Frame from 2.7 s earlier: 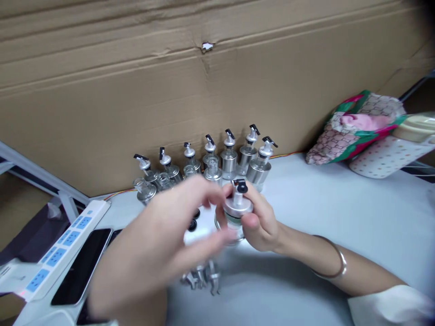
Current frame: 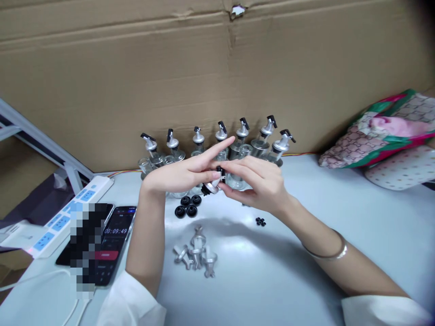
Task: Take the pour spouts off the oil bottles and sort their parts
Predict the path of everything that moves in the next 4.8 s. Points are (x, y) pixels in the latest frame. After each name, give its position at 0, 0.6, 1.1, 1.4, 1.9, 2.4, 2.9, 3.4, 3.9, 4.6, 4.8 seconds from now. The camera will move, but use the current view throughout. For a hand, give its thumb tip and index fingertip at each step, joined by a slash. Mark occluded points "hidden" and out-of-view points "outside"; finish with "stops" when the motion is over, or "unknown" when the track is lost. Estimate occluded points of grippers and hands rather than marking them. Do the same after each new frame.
silver pour spout body: (213, 184) (225, 172) (228, 190) (229, 192) (218, 181) (205, 171) (210, 172) (212, 175) (213, 172) (218, 174) (222, 177)
black spout lever cap: (220, 171) (231, 161) (232, 177) (234, 180) (236, 189) (230, 213) (232, 208) (255, 199) (252, 202) (249, 204) (249, 205)
left hand: (229, 177)/(236, 139) (231, 183)/(222, 177) (219, 202)/(216, 204) (220, 204)/(219, 197) (212, 191)/(209, 193) (205, 184)/(196, 183) (209, 185)/(202, 185) (212, 187)/(204, 186) (214, 186)/(204, 185) (220, 190)/(208, 186) (223, 191)/(210, 188)
right hand: (221, 181)/(216, 171) (235, 167)/(226, 157) (239, 188)/(238, 186) (240, 192)/(250, 186) (244, 192)/(240, 198) (240, 211)/(234, 214) (236, 213)/(236, 215) (258, 205)/(259, 208) (249, 205)/(246, 203) (242, 206)/(241, 204) (241, 205)/(239, 205)

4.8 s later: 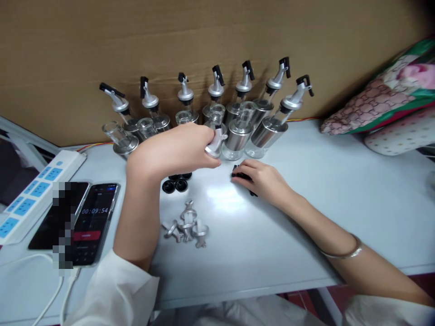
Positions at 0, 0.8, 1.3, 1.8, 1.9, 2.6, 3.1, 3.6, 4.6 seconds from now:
silver pour spout body: (215, 144) (211, 145) (214, 148) (234, 178) (234, 183) (234, 184) (230, 190) (209, 171) (209, 172)
black spout lever cap: (243, 176) (252, 176) (248, 176) hidden hidden hidden (253, 172) stops
small black spout plug: hidden hidden hidden hidden hidden (245, 183) (246, 187) (254, 182) (251, 189)
black ribbed rubber stopper: hidden hidden hidden hidden hidden (226, 195) (223, 194) (205, 178) (205, 179)
left hand: (216, 162)/(200, 159) (214, 163)/(199, 161) (213, 164)/(202, 162) (218, 184)/(233, 181) (219, 190)/(232, 187) (238, 191)/(234, 187) (230, 189)/(227, 193) (215, 172)/(207, 177) (218, 172)/(208, 177)
right hand: (234, 176)/(232, 176) (251, 180)/(250, 176) (250, 180)/(247, 177) (246, 183)/(242, 175) (246, 185)/(242, 179) (248, 186)/(244, 190) (249, 185)/(254, 198) (253, 182)/(258, 193) (267, 189)/(251, 192)

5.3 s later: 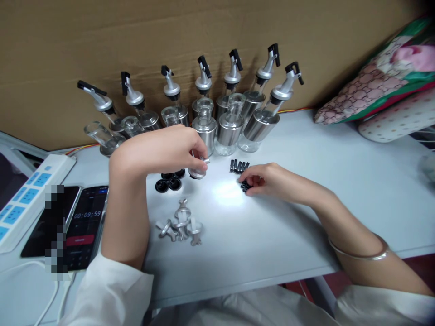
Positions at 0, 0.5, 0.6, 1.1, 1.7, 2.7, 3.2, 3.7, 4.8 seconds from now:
silver pour spout body: (198, 168) (200, 169) (200, 169) (200, 169) (221, 172) (233, 192) (223, 204) (224, 203) (218, 216)
black ribbed rubber stopper: (196, 177) (196, 177) (197, 176) (197, 177) (228, 179) (246, 192) (233, 202) (234, 201) (230, 216)
left hand: (205, 168)/(197, 175) (207, 168)/(195, 174) (207, 168)/(195, 175) (206, 168)/(198, 176) (220, 172)/(214, 171) (222, 198)/(221, 196) (214, 208)/(216, 198) (218, 207)/(213, 201) (212, 214)/(208, 223)
right hand: (246, 191)/(240, 186) (244, 190)/(238, 189) (245, 191)/(239, 189) (246, 195)/(241, 194) (232, 191)/(231, 183) (240, 193)/(247, 202) (228, 203)/(238, 213) (227, 197)/(241, 215) (228, 224)/(231, 224)

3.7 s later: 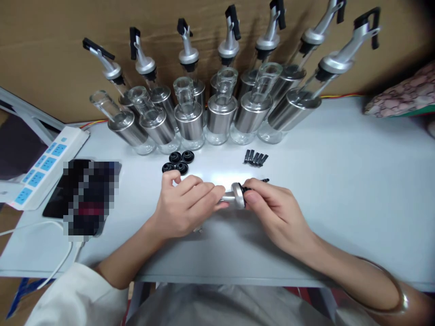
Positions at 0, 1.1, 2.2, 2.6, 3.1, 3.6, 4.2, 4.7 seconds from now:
silver pour spout body: (234, 196) (223, 208) (223, 206) (228, 210) (221, 214) (218, 222) hidden (152, 202)
black ribbed rubber stopper: (245, 195) (239, 210) (240, 204) (243, 207) (240, 212) (240, 218) (207, 173) (193, 168)
left hand: (226, 199)/(222, 191) (218, 206)/(212, 213) (217, 205)/(214, 204) (222, 210)/(219, 207) (221, 213)/(208, 206) (215, 217)/(206, 212) (146, 176)/(146, 196) (165, 173)/(158, 190)
right hand: (239, 189)/(252, 211) (236, 219)/(239, 219) (238, 212)/(235, 200) (239, 206)/(229, 202) (237, 215)/(233, 211) (238, 225)/(229, 212) (206, 175)/(217, 178) (195, 170)/(201, 170)

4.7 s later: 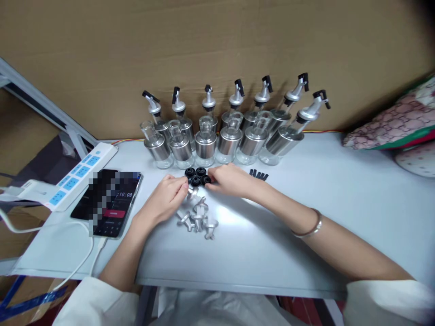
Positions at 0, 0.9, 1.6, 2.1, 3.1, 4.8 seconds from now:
silver pour spout body: (192, 195) (186, 205) stops
glass oil bottle with steel sleeve: (285, 140) (285, 140) (285, 140) (287, 138) (247, 227) hidden
silver pour spout with black cap and stopper: (313, 108) (313, 108) (313, 108) (321, 110) (259, 175) (260, 163)
left hand: (188, 182)/(180, 196) (185, 201)/(191, 203) (186, 195)/(187, 201) (189, 190)/(190, 196) (262, 256)/(240, 201) unknown
right hand: (208, 184)/(213, 184) (210, 217)/(216, 207) (237, 172)/(246, 166) (302, 111)/(309, 110) (238, 175)/(238, 179) (260, 150)/(247, 166)

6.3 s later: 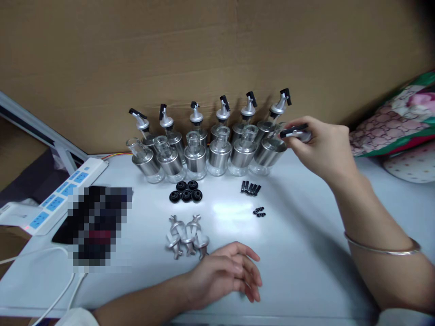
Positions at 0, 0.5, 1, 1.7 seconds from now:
silver pour spout with black cap and stopper: (299, 134) (265, 162) (224, 220) (230, 227)
left hand: (240, 274)/(255, 262) (239, 269)/(251, 251) (227, 236)/(244, 243) (221, 227)/(231, 258)
right hand: (286, 138)/(283, 131) (257, 168)/(256, 160) (217, 229)/(223, 220) (232, 228)/(225, 207)

